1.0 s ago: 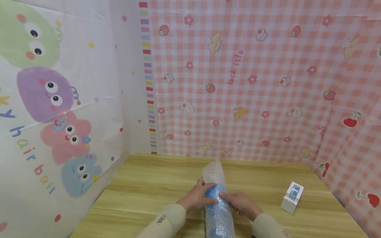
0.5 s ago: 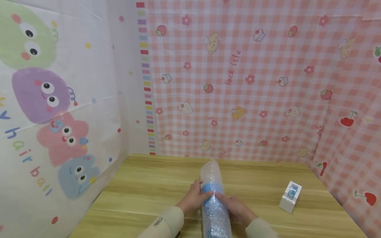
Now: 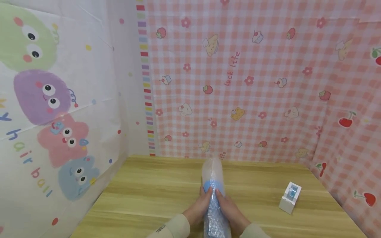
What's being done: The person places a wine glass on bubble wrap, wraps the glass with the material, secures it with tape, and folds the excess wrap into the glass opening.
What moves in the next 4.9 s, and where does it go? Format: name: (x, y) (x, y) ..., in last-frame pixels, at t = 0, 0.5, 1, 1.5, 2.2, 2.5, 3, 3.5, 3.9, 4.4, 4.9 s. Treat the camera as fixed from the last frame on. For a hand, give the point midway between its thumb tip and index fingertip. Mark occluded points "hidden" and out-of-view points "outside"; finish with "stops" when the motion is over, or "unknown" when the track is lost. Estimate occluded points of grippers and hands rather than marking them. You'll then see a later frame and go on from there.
blue wine glass in bubble wrap: (214, 204) (213, 197) (211, 191) (210, 188) (213, 191) (212, 192) (215, 192) (215, 192) (210, 188) (212, 193) (212, 193)
left hand: (204, 183) (207, 176) (205, 169) (209, 167) (207, 158) (208, 161) (212, 164) (213, 169) (210, 165) (210, 168) (210, 161)

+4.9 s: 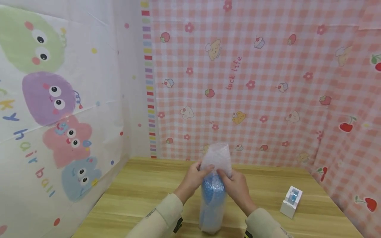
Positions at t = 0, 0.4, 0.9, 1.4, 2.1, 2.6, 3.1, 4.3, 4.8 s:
left hand: (212, 164) (210, 155) (212, 174) (214, 175) (207, 175) (207, 176) (205, 173) (208, 170) (213, 178)

